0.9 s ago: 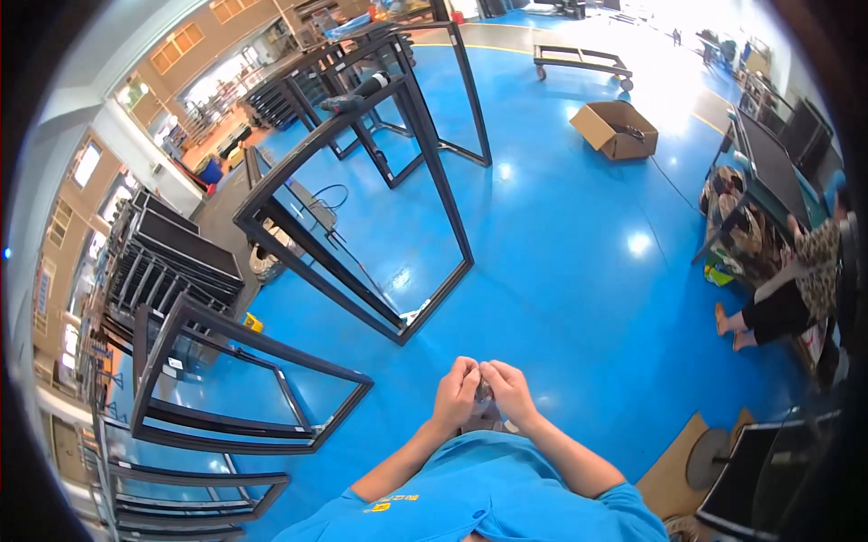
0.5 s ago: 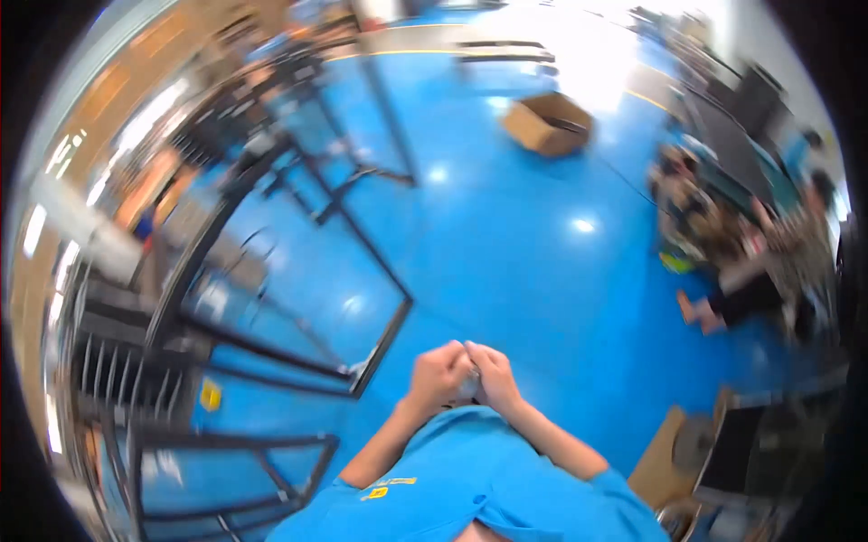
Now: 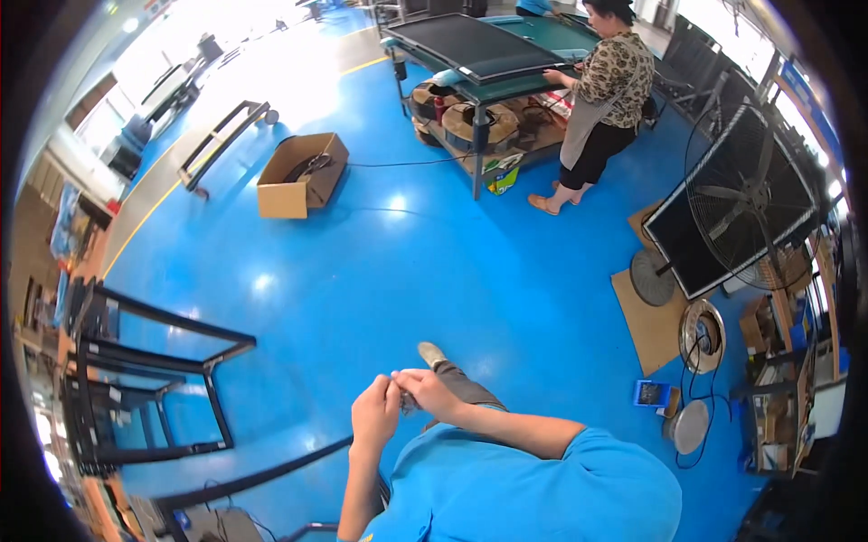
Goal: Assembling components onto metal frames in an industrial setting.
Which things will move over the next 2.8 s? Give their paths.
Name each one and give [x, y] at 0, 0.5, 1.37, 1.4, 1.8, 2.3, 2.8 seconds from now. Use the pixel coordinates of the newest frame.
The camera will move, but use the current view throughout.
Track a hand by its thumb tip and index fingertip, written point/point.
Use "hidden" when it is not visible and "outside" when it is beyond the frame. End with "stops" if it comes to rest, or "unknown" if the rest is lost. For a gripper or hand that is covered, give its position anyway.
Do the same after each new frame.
small clear plastic bag of screws: [407, 401] [297, 311] [216, 231] [214, 228] [181, 207] [157, 212] [144, 230]
left hand: [393, 387]/[389, 397] [281, 303]/[286, 313] [213, 223]/[213, 227] [211, 221]/[211, 224] [177, 205]/[178, 206] [153, 221]/[155, 220] [141, 229]/[144, 227]
right hand: [397, 374]/[400, 392] [281, 298]/[288, 312] [216, 217]/[215, 225] [214, 215]/[213, 222] [180, 198]/[181, 206] [159, 204]/[158, 208] [144, 226]/[146, 227]

